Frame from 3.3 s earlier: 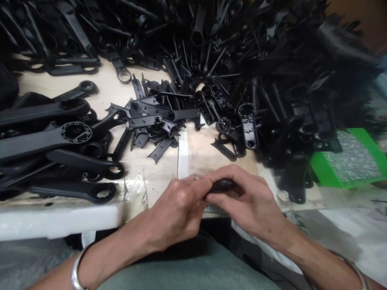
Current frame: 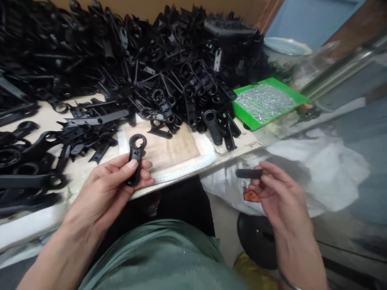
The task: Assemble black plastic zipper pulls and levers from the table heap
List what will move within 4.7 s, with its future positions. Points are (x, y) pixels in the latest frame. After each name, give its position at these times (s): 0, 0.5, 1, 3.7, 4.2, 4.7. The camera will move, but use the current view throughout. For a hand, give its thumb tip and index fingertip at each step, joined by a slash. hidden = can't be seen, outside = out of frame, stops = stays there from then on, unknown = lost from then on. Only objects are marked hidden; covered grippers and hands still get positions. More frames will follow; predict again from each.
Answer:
black ring-ended lever with ribbed face: (135, 160) (151, 162) (151, 161) (156, 128) stops
smooth black ring-ended lever: hidden hidden hidden (148, 203) (160, 198) (162, 195)
left hand: (143, 165)/(147, 160) (147, 158)/(160, 156) (134, 159)/(148, 155) unknown
right hand: (258, 175)/(258, 165) (227, 160)/(225, 159) unknown

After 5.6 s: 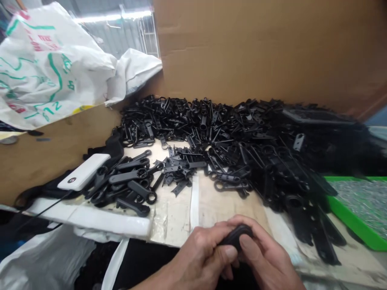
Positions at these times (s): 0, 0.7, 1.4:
smooth black ring-ended lever: (235, 238) (226, 221) (220, 207)
left hand: (240, 247)/(248, 263) (229, 233)/(238, 221) (232, 203)/(219, 196)

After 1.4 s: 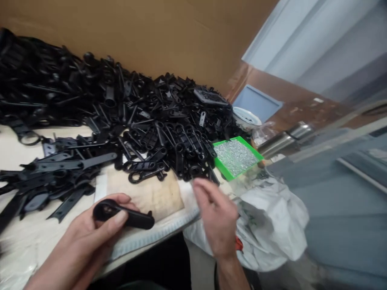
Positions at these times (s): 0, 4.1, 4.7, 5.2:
smooth black ring-ended lever: (124, 215) (157, 204) stops
left hand: (135, 207)/(129, 197) (162, 187)/(153, 182) (166, 191)/(155, 182) (167, 193)/(154, 183)
right hand: (198, 189)/(193, 180) (177, 147)/(185, 132) (185, 147)/(192, 139) (170, 145)/(183, 132)

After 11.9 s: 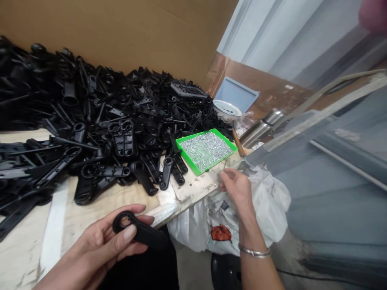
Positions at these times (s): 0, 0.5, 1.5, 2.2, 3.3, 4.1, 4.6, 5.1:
smooth black ring-ended lever: (139, 230) (133, 225) (57, 254) (97, 250) (94, 256) hidden hidden hidden
black lever with end peg: (166, 172) (166, 172) (166, 172) (166, 172) (166, 172) (166, 172) (141, 192) (87, 234)
left hand: (138, 218)/(142, 208) (113, 210)/(132, 205) (53, 263)/(80, 223) (99, 257)/(105, 225) (86, 278)/(103, 271) unknown
right hand: (220, 171)/(220, 171) (228, 188)/(223, 184) (126, 234)/(127, 225) (217, 174)/(219, 168) (64, 275)/(74, 262) (105, 222)/(97, 204) (156, 166)/(167, 158) (96, 197)/(111, 179)

